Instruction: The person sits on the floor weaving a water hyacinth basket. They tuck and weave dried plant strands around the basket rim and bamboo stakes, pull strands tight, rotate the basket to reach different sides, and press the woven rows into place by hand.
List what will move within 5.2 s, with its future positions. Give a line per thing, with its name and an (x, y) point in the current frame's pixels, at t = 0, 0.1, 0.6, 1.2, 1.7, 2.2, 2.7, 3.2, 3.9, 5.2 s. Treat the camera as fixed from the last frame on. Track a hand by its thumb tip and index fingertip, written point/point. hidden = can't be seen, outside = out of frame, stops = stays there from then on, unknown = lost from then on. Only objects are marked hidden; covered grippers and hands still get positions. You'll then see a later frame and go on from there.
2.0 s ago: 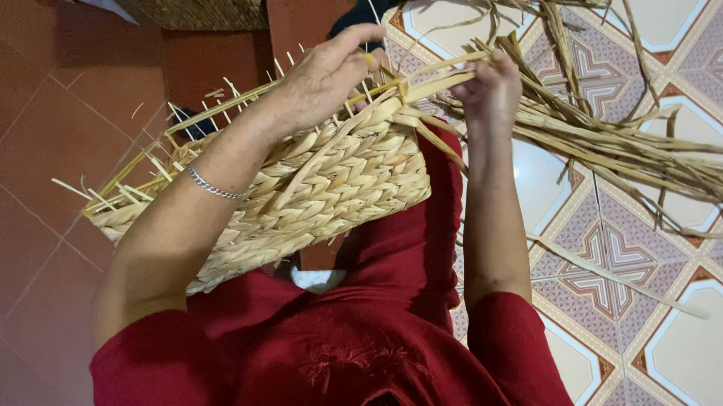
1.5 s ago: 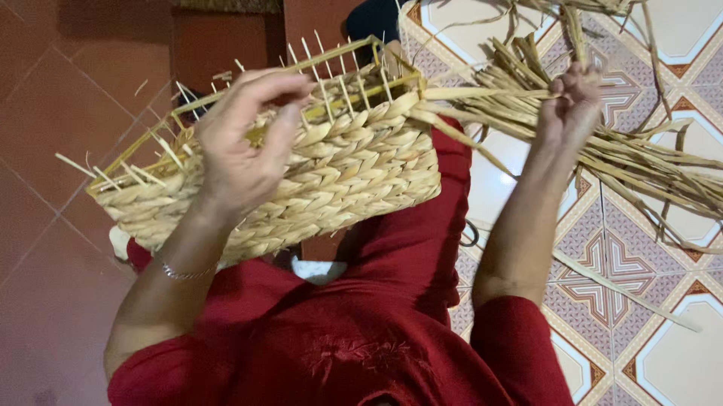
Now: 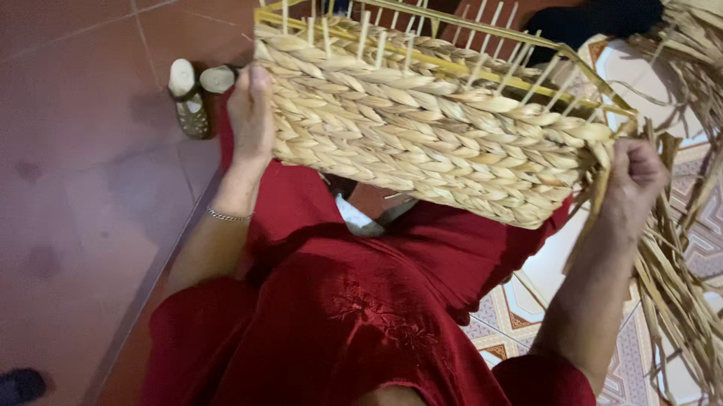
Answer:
woven water hyacinth basket: (424, 118) (423, 121) (382, 108) (363, 107) (368, 86) (347, 75) (351, 65) (340, 66) (339, 66) (334, 67)
left hand: (257, 73)/(272, 74) (255, 67)/(269, 83) (250, 28)/(241, 12) (289, 88)/(274, 57) (273, 56)/(267, 38) (281, 84)/(285, 69) (282, 63)/(282, 61) (296, 50)/(282, 40) (279, 82)/(285, 79) (311, 53)/(321, 36)
right hand: (618, 143)/(610, 149) (614, 141)/(609, 147) (472, 141)/(472, 140) (376, 153)/(379, 148) (316, 109)/(314, 94) (329, 93)/(330, 87) (321, 39)/(318, 33) (308, 89)/(294, 82) (326, 62)/(341, 52) (346, 100)/(336, 87)

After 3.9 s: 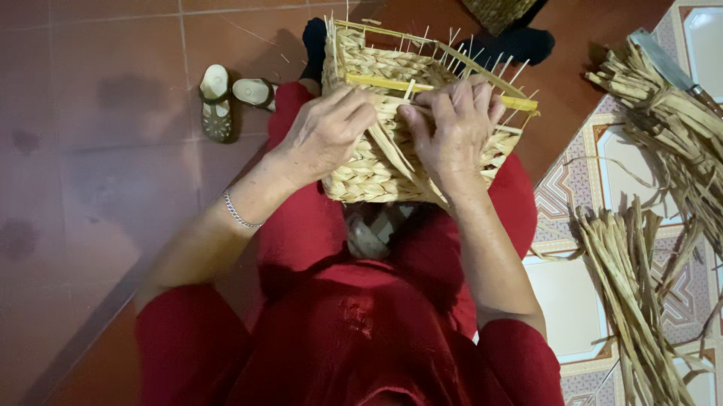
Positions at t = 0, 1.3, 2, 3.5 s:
left hand: (357, 117)/(365, 116) (386, 96)/(397, 84) (373, 101)/(385, 91) (356, 110)/(381, 97)
right hand: (405, 109)/(424, 104) (427, 147)/(425, 135) (399, 159)/(405, 159) (360, 144)/(378, 112)

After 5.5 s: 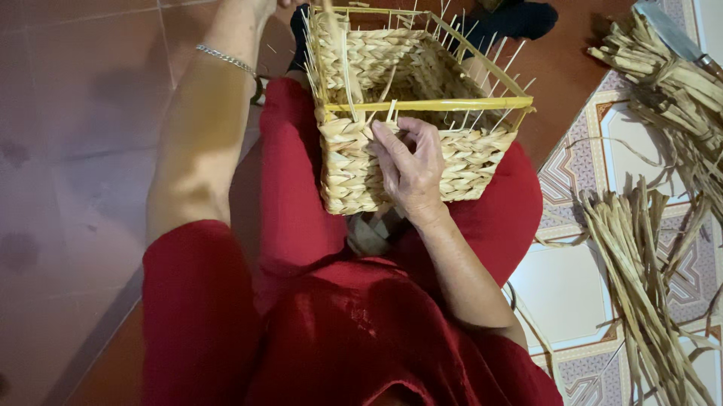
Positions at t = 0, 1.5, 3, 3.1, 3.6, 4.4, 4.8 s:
left hand: (352, 1)/(340, 19) (420, 103)/(423, 87) (352, 135)/(365, 130) (339, 128)/(358, 129) (297, 104)/(325, 142) (382, 58)/(380, 48) (400, 96)/(411, 96)
right hand: (377, 144)/(378, 124) (442, 125)/(446, 108) (412, 176)/(424, 149) (418, 155)/(426, 132) (427, 102)/(440, 101) (417, 96)/(442, 94) (406, 94)/(434, 81)

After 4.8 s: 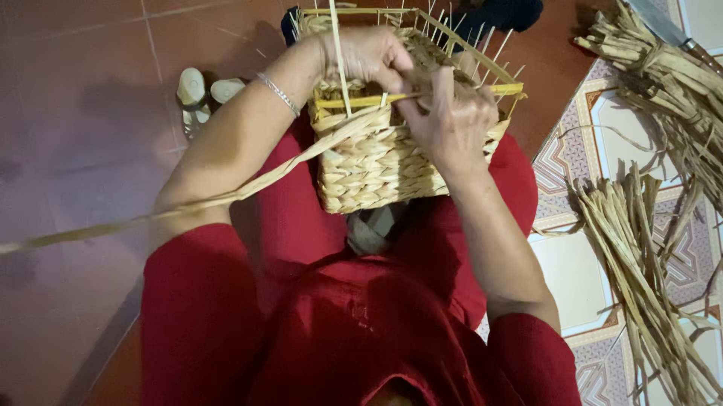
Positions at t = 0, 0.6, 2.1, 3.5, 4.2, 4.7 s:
woven water hyacinth basket: (407, 109) (409, 109) (409, 108) (408, 112) (350, 126) (361, 123)
left hand: (397, 96)/(408, 95) (365, 80)/(368, 7) (335, 107)/(330, 110) (342, 146)/(327, 142) (249, 144)/(242, 150) (269, 139)/(263, 151)
right hand: (404, 93)/(431, 80) (393, 134)/(396, 111) (390, 111)/(388, 90) (383, 113)/(378, 107) (552, 205)/(555, 201) (588, 238)/(603, 238)

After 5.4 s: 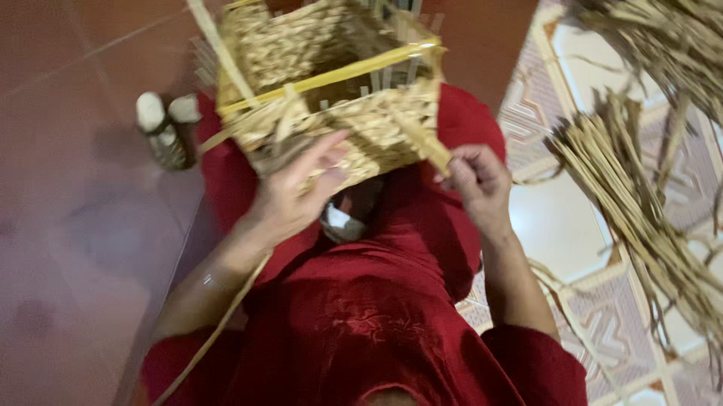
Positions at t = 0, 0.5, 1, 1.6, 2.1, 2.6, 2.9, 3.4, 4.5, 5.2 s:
woven water hyacinth basket: (330, 90) (333, 65) (314, 54) (320, 64) (321, 65) (318, 62) (316, 60) (315, 63) (305, 61) (304, 56)
long dried water hyacinth strand: (435, 152) (192, 189) outside (170, 133) (163, 156) (182, 186) (183, 183) (170, 185) (173, 136) (173, 139)
left hand: (339, 170)/(338, 134) outside outside (276, 98)/(274, 81) (254, 60)/(237, 36) (266, 123)/(266, 112) (290, 153)/(289, 125) (219, 114)/(198, 104) (243, 180)/(232, 173) (33, 138)/(1, 131)
right hand: (455, 164)/(451, 159) (356, 144)/(350, 138) (306, 93)/(273, 78) (313, 108)/(300, 105) (307, 76)/(294, 70) (289, 66)/(284, 59) (272, 69)/(271, 63) (264, 76)/(269, 77) (278, 85)/(256, 79) (280, 116)/(274, 102)

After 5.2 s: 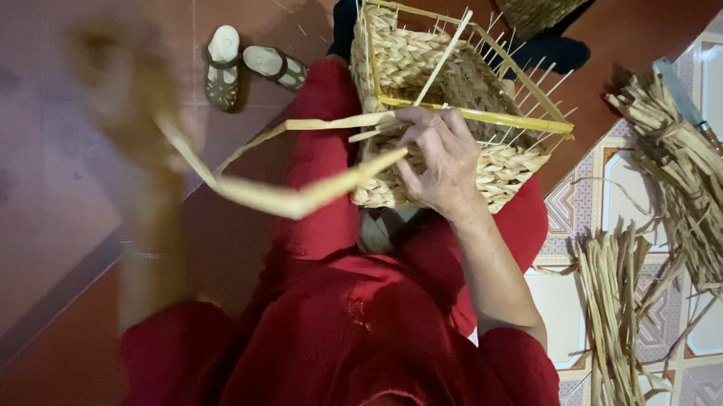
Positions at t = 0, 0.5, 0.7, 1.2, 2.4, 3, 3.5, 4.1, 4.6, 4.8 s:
long dried water hyacinth strand: (299, 124) (399, 43) (403, 38) (502, 45) (298, 77) (306, 81) (331, 88) (334, 97) (346, 112) (336, 111)
left hand: (165, 57)/(142, 38) (380, 166)/(393, 133) (367, 146)/(376, 118) (378, 100)/(381, 112) (229, 30)/(230, 37) (248, 38)/(236, 31) (359, 100)/(351, 94) (333, 85)/(331, 96) (352, 111)/(350, 108) (347, 116)/(341, 113)
right hand: (401, 149)/(413, 140) (396, 142)/(408, 140) (396, 147)/(410, 144) (384, 149)/(403, 142) (410, 110)/(426, 127) (442, 132)/(447, 118) (401, 122)/(408, 115) (400, 127)/(415, 109) (412, 118)/(421, 104) (409, 121)/(424, 98)

